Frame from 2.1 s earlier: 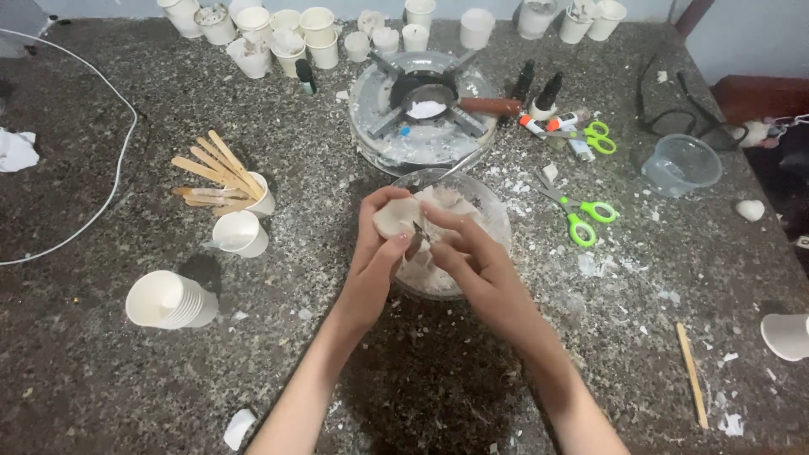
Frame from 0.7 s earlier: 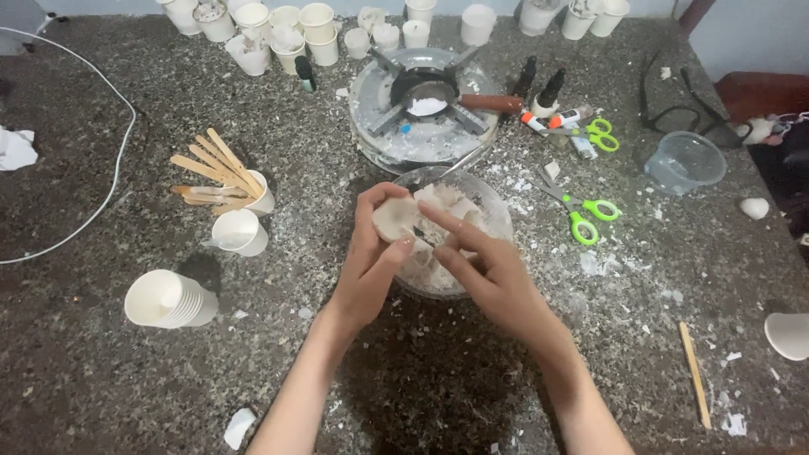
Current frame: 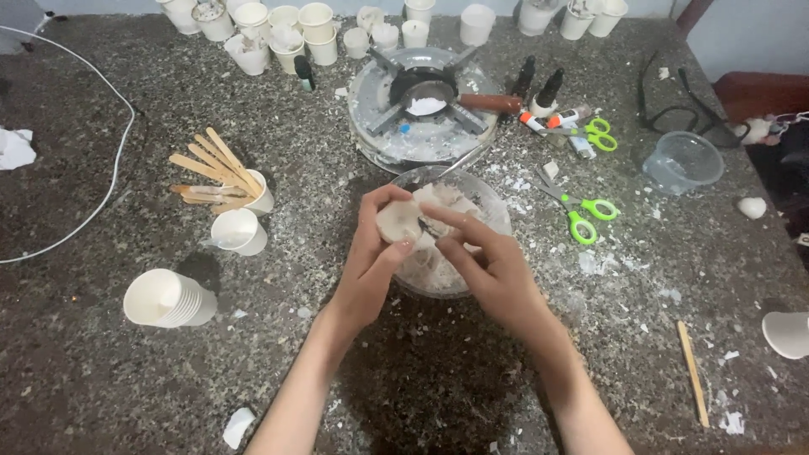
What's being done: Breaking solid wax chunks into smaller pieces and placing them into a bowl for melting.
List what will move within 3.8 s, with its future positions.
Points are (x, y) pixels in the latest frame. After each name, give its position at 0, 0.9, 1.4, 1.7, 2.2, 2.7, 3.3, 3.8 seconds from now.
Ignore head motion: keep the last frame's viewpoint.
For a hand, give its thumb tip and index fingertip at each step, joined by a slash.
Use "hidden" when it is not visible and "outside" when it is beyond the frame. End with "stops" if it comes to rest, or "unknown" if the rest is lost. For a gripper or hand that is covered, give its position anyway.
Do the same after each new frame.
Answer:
small metal blade: (426, 229) (427, 238) (421, 241) (431, 232) (427, 240) stops
right hand: (440, 242)/(425, 206) (440, 250)/(426, 207) (440, 248)/(426, 204) (440, 247)/(426, 208) (440, 250)/(426, 205) (438, 258)/(425, 207) stops

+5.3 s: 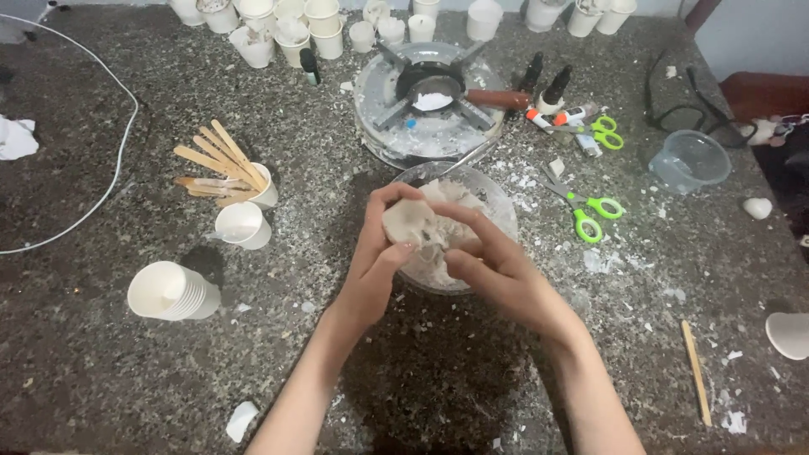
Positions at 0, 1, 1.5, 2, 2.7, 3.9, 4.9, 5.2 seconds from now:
pale dimpled wax chunk: (407, 221) (406, 222) (396, 200) (406, 213) stops
small metal blade: (436, 246) (431, 229) (461, 214) (445, 223) (441, 223) (435, 225) (432, 227) (456, 211)
left hand: (401, 240)/(411, 201) (404, 237)/(413, 202) (415, 219)/(399, 179) (358, 204)/(415, 205) (413, 221)/(411, 205) (405, 224)/(402, 207) (402, 222)/(405, 204) (405, 223)/(408, 204)
right hand: (449, 254)/(431, 207) (444, 246)/(431, 205) (481, 221)/(463, 184) (464, 235)/(446, 208) (454, 235)/(438, 234) (450, 239)/(436, 236) (452, 239)/(439, 234) (470, 229)/(457, 225)

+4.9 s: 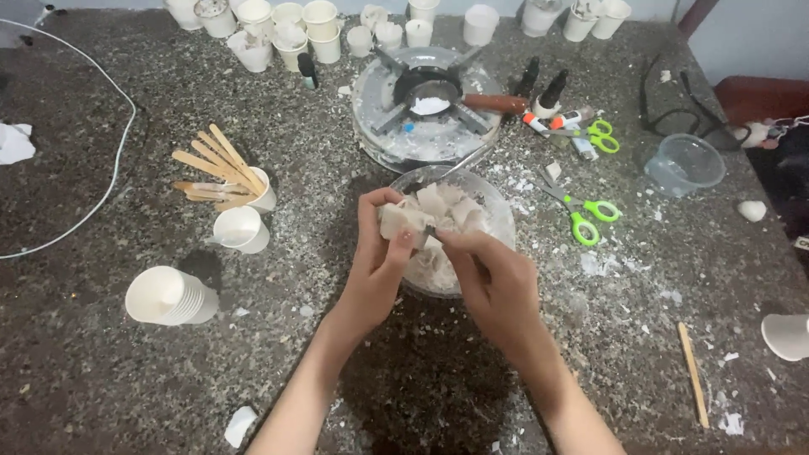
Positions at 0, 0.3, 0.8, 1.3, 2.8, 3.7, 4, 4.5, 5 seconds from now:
small metal blade: (431, 231) (454, 215) (423, 237) (429, 234) (429, 232) (445, 217) (424, 237) stops
left hand: (401, 226)/(404, 209) (404, 228)/(407, 208) (397, 227)/(399, 208) (402, 231)/(401, 209) (398, 220)/(407, 208) (386, 209)/(398, 205) (389, 215)/(399, 210) (397, 228)/(400, 214) (398, 227)/(399, 211)
right hand: (450, 243)/(438, 238) (469, 233)/(456, 230) (446, 247)/(431, 243) (447, 246)/(437, 243) (449, 241)/(437, 241) (466, 232)/(451, 225) (447, 247)/(433, 243) (442, 248)/(428, 241) (442, 240)/(429, 237)

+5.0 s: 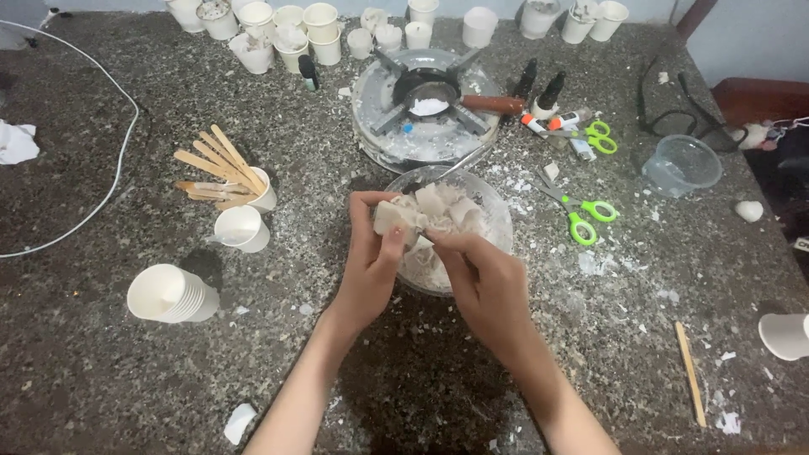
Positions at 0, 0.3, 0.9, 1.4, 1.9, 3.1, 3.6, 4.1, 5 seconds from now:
pale dimpled wax chunk: (396, 220) (393, 220) (394, 217) (398, 221) (395, 218) (413, 208) (408, 213) (412, 217) (412, 208)
small metal blade: (423, 233) (421, 230) (417, 234) (426, 229) (424, 238) (458, 216) (444, 227) (421, 238) (442, 221)
left hand: (396, 226)/(397, 211) (390, 220)/(397, 209) (390, 218)/(400, 207) (394, 222)/(399, 209) (391, 225)/(395, 209) (429, 231)/(416, 176) (398, 221)/(399, 178) (401, 221)/(416, 201) (397, 209)/(410, 189)
right hand: (440, 239)/(427, 237) (441, 239)/(429, 233) (440, 244)/(428, 239) (442, 236)/(429, 234) (442, 243)/(428, 242) (468, 228)/(454, 202) (456, 241)/(445, 222) (438, 247)/(427, 239) (456, 233)/(447, 227)

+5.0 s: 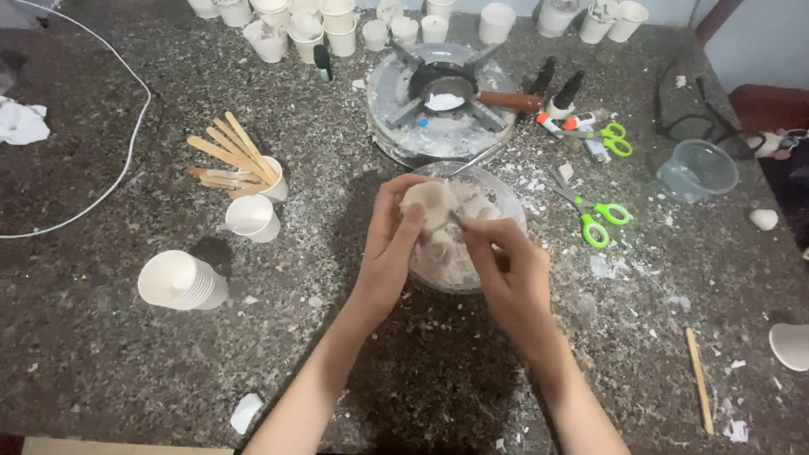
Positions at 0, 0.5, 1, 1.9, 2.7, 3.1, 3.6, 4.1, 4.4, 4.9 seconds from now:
pale dimpled wax chunk: (429, 205) (418, 224) (415, 222) (419, 217) (420, 221) (419, 222) (441, 207) (461, 208) (462, 214) (462, 214)
small metal blade: (456, 219) (417, 251) (420, 241) (441, 227) (429, 232) (434, 227) (449, 178) (473, 173) (498, 173) (503, 170)
round grayish wax chunk: (436, 253) (436, 253) (436, 253) (436, 253) (436, 253) (436, 253) (436, 253) (436, 253) (436, 253) (428, 192)
left hand: (413, 205)/(427, 185) (378, 199)/(423, 204) (379, 196)/(422, 202) (402, 201)/(428, 198) (392, 199)/(426, 207) (397, 196)/(429, 210) (437, 171)/(452, 208) (451, 197)/(470, 200) (435, 221)/(429, 208) (423, 183)/(424, 169)
right hand: (471, 232)/(462, 225) (436, 260)/(428, 259) (438, 251)/(428, 249) (454, 238)/(443, 242) (447, 242)/(436, 239) (444, 233)/(432, 232) (462, 191)/(457, 195) (493, 193)/(479, 170) (511, 191)/(497, 169) (518, 188)/(504, 161)

